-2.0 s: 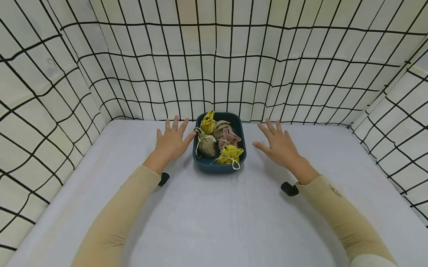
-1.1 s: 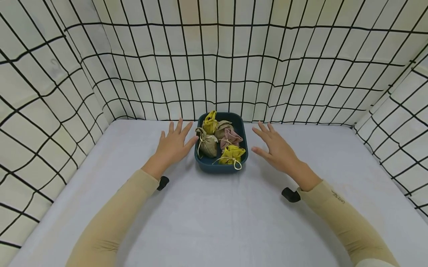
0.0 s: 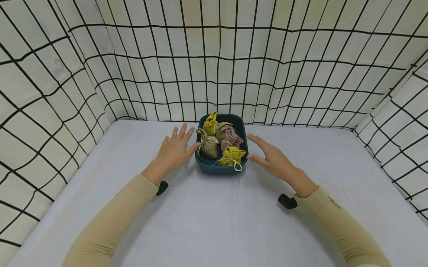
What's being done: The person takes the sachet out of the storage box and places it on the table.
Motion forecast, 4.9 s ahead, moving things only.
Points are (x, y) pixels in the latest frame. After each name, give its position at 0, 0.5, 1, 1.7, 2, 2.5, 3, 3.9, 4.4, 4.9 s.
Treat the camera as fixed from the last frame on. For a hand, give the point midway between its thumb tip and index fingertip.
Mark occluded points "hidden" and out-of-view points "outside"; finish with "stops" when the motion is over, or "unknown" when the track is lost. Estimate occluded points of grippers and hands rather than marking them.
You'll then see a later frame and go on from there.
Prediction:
right hand: (239, 145) (234, 149) (234, 149) (226, 153) (225, 153) (223, 155) stops

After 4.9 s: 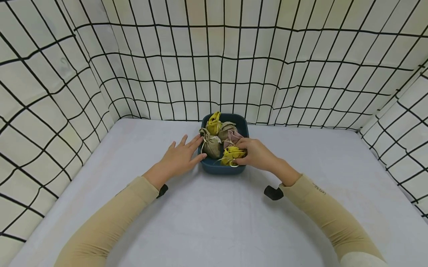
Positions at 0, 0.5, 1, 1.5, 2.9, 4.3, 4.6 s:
yellow drawstring sachet: (232, 156) (230, 156) (230, 154) (230, 152) (233, 150) (242, 147) (247, 145)
right hand: (224, 157) (224, 158) (224, 155) (224, 147) (227, 145) (237, 142) (242, 140)

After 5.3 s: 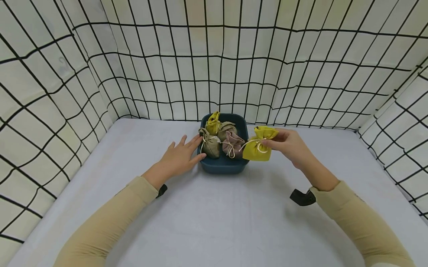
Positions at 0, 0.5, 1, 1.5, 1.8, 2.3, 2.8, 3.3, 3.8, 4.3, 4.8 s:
yellow drawstring sachet: (259, 145) (266, 144) (272, 147) (279, 146) (285, 144) (293, 142) (298, 141) (303, 140) (307, 140) (305, 138) (301, 135)
right hand: (253, 139) (260, 139) (267, 141) (274, 141) (280, 138) (288, 136) (293, 134) (298, 133) (302, 133) (300, 131) (296, 128)

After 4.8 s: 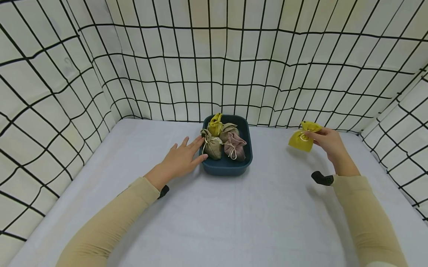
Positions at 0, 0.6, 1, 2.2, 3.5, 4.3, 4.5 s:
right hand: (298, 130) (297, 130) (299, 129) (295, 130) (307, 131) (317, 123) (316, 121)

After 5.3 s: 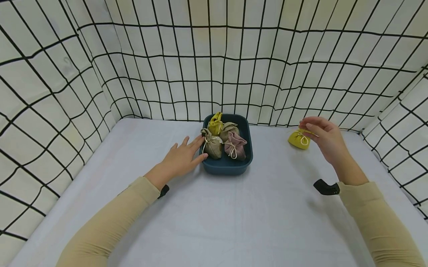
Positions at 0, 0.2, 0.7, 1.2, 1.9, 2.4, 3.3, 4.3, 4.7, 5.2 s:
right hand: (293, 122) (284, 125) (261, 136) (247, 140) (236, 140) (229, 143) (225, 147) (223, 146) (224, 142) (228, 137)

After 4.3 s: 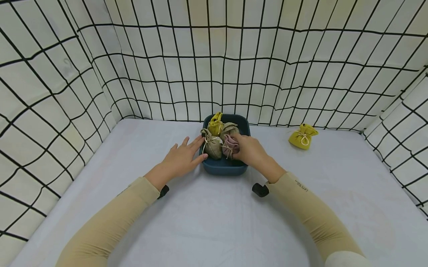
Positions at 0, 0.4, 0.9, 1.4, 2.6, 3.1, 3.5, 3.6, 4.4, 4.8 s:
pink drawstring sachet: (231, 145) (232, 141) (234, 138) (237, 136) (250, 135) (257, 137) (266, 135) (270, 134) (289, 133) (299, 130)
right hand: (223, 146) (224, 142) (228, 138) (234, 135) (245, 134) (251, 135) (261, 136) (266, 135) (285, 134) (295, 130)

